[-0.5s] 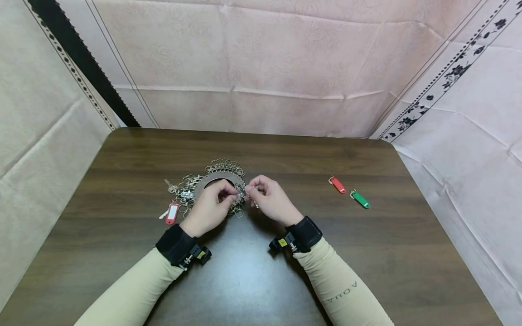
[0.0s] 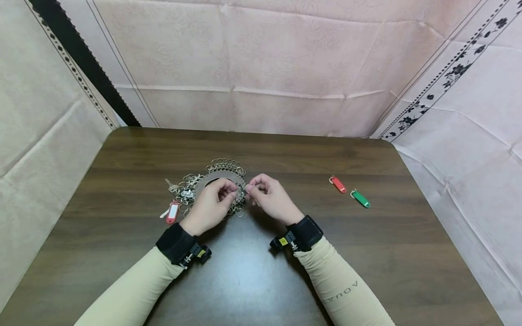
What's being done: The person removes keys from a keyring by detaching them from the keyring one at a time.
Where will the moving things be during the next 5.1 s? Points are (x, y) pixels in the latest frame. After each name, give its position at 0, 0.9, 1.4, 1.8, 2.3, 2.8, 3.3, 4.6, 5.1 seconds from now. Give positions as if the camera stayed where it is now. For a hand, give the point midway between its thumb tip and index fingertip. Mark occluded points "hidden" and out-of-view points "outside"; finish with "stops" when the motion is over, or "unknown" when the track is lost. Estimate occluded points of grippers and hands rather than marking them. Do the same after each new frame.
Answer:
key with green tag: (253, 201) (294, 194) (309, 193) (345, 182) (356, 180) (354, 182) (359, 185) stops
left hand: (234, 193) (228, 194) (225, 197) (227, 199) (227, 199) (228, 198) (242, 196) (242, 203) (246, 199)
right hand: (246, 188) (289, 186) (303, 184) (343, 173) (354, 172) (354, 170) (294, 173) (257, 198) (253, 193)

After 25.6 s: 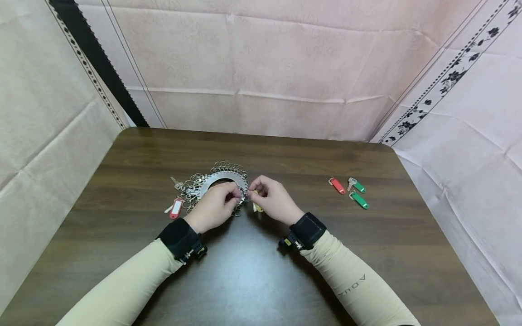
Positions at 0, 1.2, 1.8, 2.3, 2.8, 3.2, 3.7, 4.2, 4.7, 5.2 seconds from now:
key with yellow tag: (258, 207) (335, 202) stops
key with blue tag: hidden (257, 185) (257, 185) (257, 185) (257, 185) (256, 187) (258, 191) (262, 193) (267, 196) (262, 192)
left hand: (237, 199) (227, 200) (227, 200) (229, 200) (241, 190) (247, 194) stops
right hand: (249, 193) (327, 193) (331, 193) (328, 190) (277, 190) (251, 190) (249, 195) (256, 200) (259, 197) (251, 192)

